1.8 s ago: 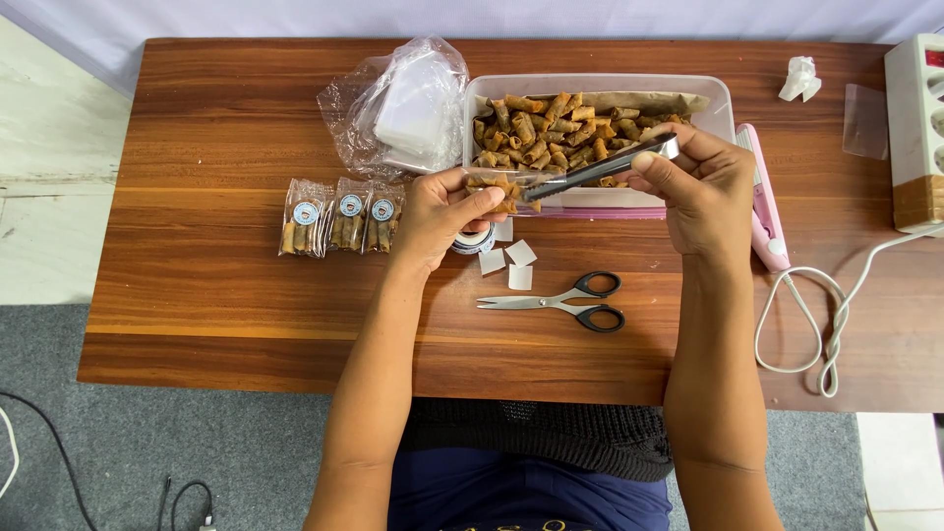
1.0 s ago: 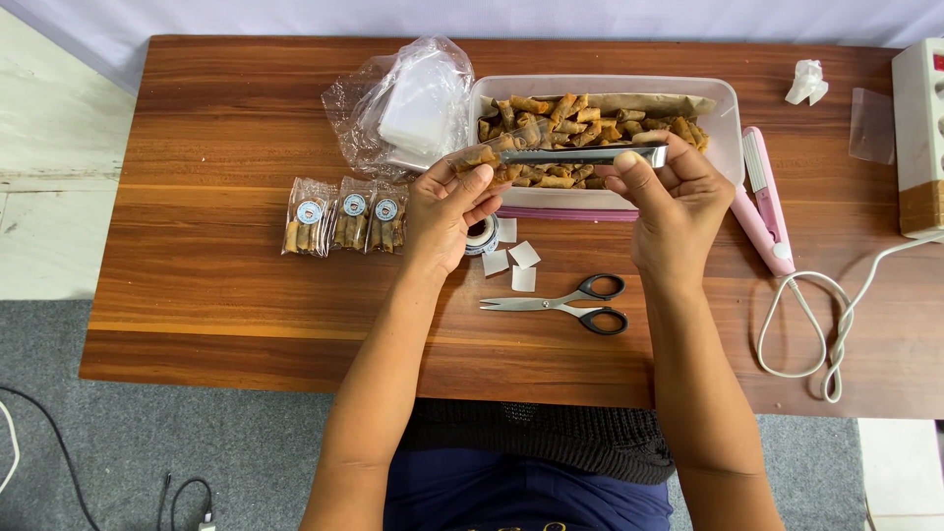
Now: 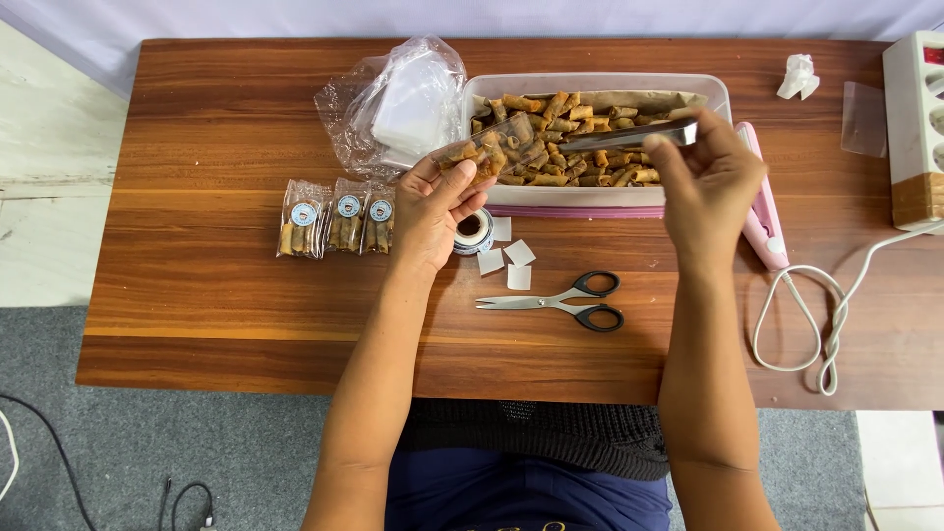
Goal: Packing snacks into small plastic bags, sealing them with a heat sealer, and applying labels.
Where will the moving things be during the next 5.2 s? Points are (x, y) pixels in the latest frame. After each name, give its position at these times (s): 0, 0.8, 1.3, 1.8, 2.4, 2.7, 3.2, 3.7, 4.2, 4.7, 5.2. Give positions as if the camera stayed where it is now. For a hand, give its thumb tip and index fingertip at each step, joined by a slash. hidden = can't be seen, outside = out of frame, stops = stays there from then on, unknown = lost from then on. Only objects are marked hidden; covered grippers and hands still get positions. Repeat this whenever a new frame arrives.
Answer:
small clear bag of snack rolls: (485, 152) (485, 151) (486, 151) (485, 151) (491, 156) (493, 156) (504, 168) (501, 180) (501, 169) stops
metal tongs: (627, 137) (605, 144) (599, 159) (641, 127) (642, 131) (640, 131) (624, 144) (611, 152) (649, 134) (632, 126) (616, 139)
left hand: (472, 165)/(468, 148) (472, 162)/(468, 149) (471, 165)/(467, 148) (473, 168)/(469, 150) (479, 172)/(477, 157) (480, 173)/(476, 157) (493, 186)/(488, 161) (502, 198)/(499, 167) (496, 190)/(494, 155) stops
right hand: (650, 138)/(677, 111) (597, 166)/(610, 136) (586, 173)/(593, 144) (674, 124)/(687, 110) (689, 124)/(690, 113) (686, 124)/(689, 115) (663, 134)/(673, 118) (643, 142)/(661, 116) (698, 126)/(711, 115) (638, 139)/(671, 125) (597, 178)/(636, 161)

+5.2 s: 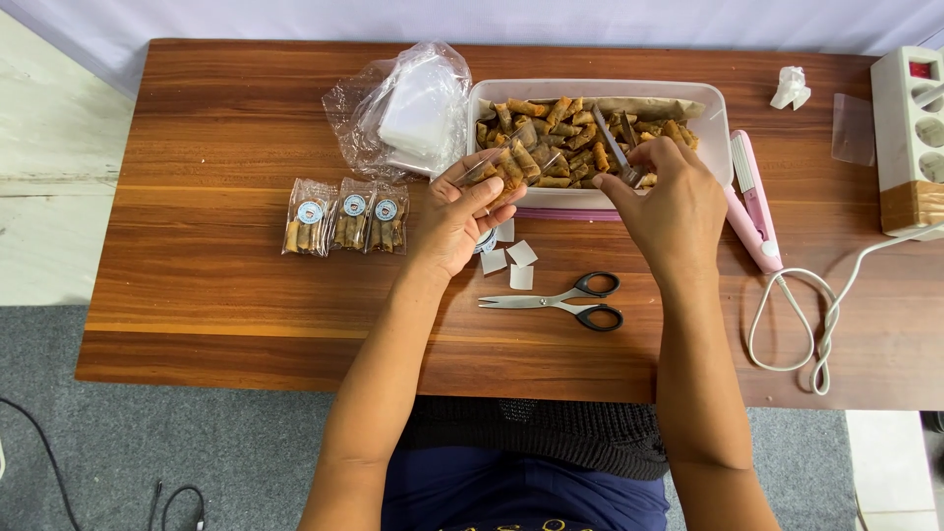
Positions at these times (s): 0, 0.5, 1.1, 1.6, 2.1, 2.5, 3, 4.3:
small clear bag of snack rolls: (507, 167) (523, 173) (558, 198) (565, 240) (565, 242) (568, 240) (569, 240) (567, 253)
pink heat sealer: (749, 205) (749, 205) (749, 205) (749, 205) (749, 205) (749, 205) (755, 197) (653, 237)
left hand: (501, 185)/(499, 154) (513, 191)/(513, 159) (563, 220)/(556, 187) (574, 248)/(571, 220) (568, 255)/(567, 224) (565, 257)/(563, 224) (564, 256)/(563, 223) (569, 259)/(571, 225)
right hand: (600, 179)/(638, 163) (601, 171)/(636, 150) (575, 195)/(582, 180) (573, 218)/(573, 216) (621, 218)/(623, 207) (741, 208)/(795, 200) (730, 229)/(761, 240) (677, 277)/(679, 221)

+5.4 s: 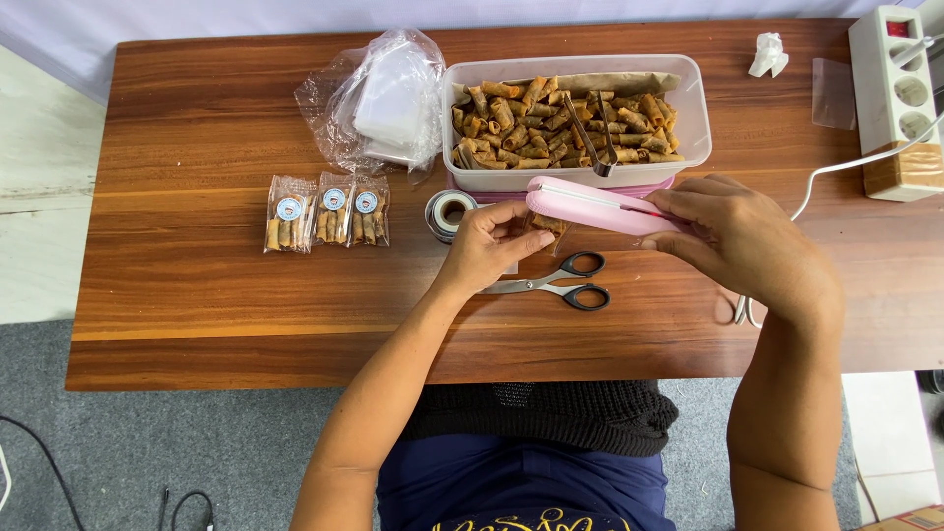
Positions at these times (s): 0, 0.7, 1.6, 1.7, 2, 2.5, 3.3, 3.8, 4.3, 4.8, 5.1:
pink heat sealer: (612, 211) (612, 205) (650, 170) (663, 160) (729, 126) (766, 125) (615, 217) (611, 217) (635, 196) (760, 152) (734, 166)
left hand: (550, 237)/(552, 215) (547, 239)/(549, 206) (546, 237)/(545, 197) (547, 238)/(544, 196) (545, 238)/(544, 199) stops
right hand: (652, 242)/(648, 197) (646, 244)/(642, 195) (682, 226)/(680, 179) (694, 219)/(695, 175) (741, 198)/(757, 155) (754, 186)/(802, 209) (651, 250)/(655, 202) (651, 247)/(647, 205) (668, 242)/(668, 195) (756, 203)/(793, 214) (723, 204)/(762, 214)

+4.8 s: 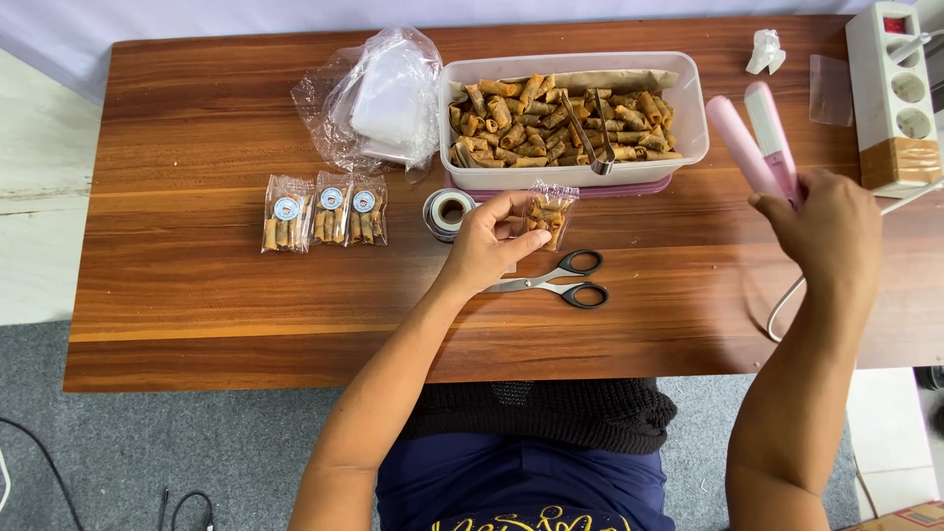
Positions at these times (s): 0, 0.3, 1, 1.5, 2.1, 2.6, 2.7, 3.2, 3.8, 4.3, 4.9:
small clear bag of snack rolls: (549, 215) (550, 214) (549, 213) (538, 218) (540, 217) (541, 213) (540, 214) (529, 233) (508, 243) stops
pink heat sealer: (758, 149) (732, 164) (724, 175) stops
left hand: (545, 237)/(543, 201) (546, 236)/(544, 203) (548, 236)/(541, 202) (531, 210)/(534, 192) (536, 220)/(527, 175) (529, 218)/(519, 197) (526, 220)/(521, 201) (513, 215)/(516, 194) (469, 194)/(477, 175) (460, 244)/(468, 213) (452, 243)/(460, 215)
right hand: (755, 200)/(791, 211) (722, 201)/(761, 211) (630, 185)/(633, 166) (544, 206)/(545, 200) (552, 200)/(554, 190) (553, 209)/(566, 183) (551, 208)/(568, 181) (551, 214)/(569, 189) (569, 231)/(565, 225) (495, 236)/(493, 220) (472, 243)/(479, 213)

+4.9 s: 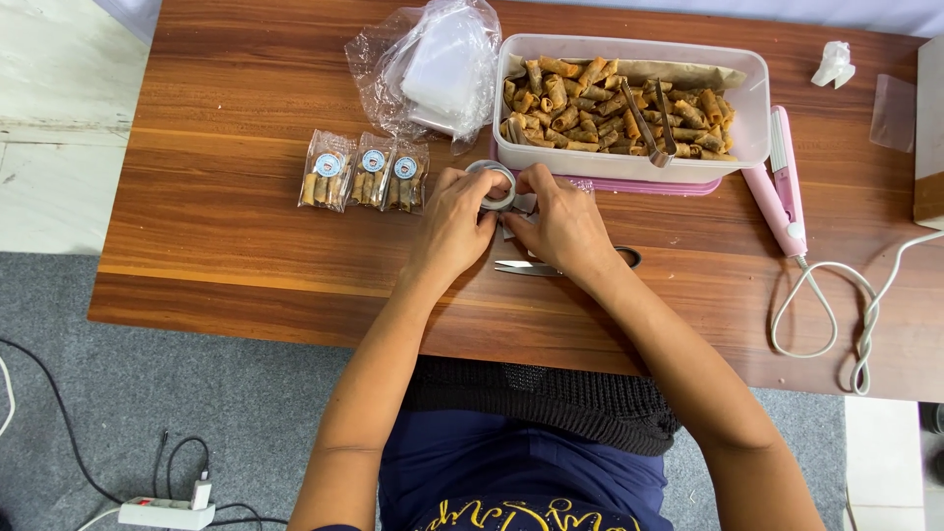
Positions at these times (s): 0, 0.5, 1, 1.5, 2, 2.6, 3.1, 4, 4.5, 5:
roll of round blue labels: (491, 186) (494, 188) (510, 188) (513, 186) (513, 174) (522, 176) (507, 176) (524, 179) (533, 194) (533, 194)
black-handled scissors: (549, 268) (549, 268) (549, 268) (549, 268) (571, 273) (634, 222) (596, 220) (598, 221) (592, 227) (590, 226)
left hand: (491, 219)/(505, 190) (490, 218)/(503, 198) (521, 186)/(530, 169) (516, 191)/(510, 159) (524, 188)/(531, 175) (526, 190)/(548, 154) (512, 179)/(512, 146) (521, 191)/(530, 146) (529, 216)/(542, 162) (531, 217)/(542, 162)
right hand: (512, 221)/(524, 191) (534, 195)/(539, 184) (542, 190)/(536, 199) (618, 248)/(621, 247) (620, 295)/(623, 271) (654, 279)/(644, 251) (615, 267)/(618, 253) (619, 256)/(623, 253) (610, 261)/(618, 259) (609, 260)/(617, 258)

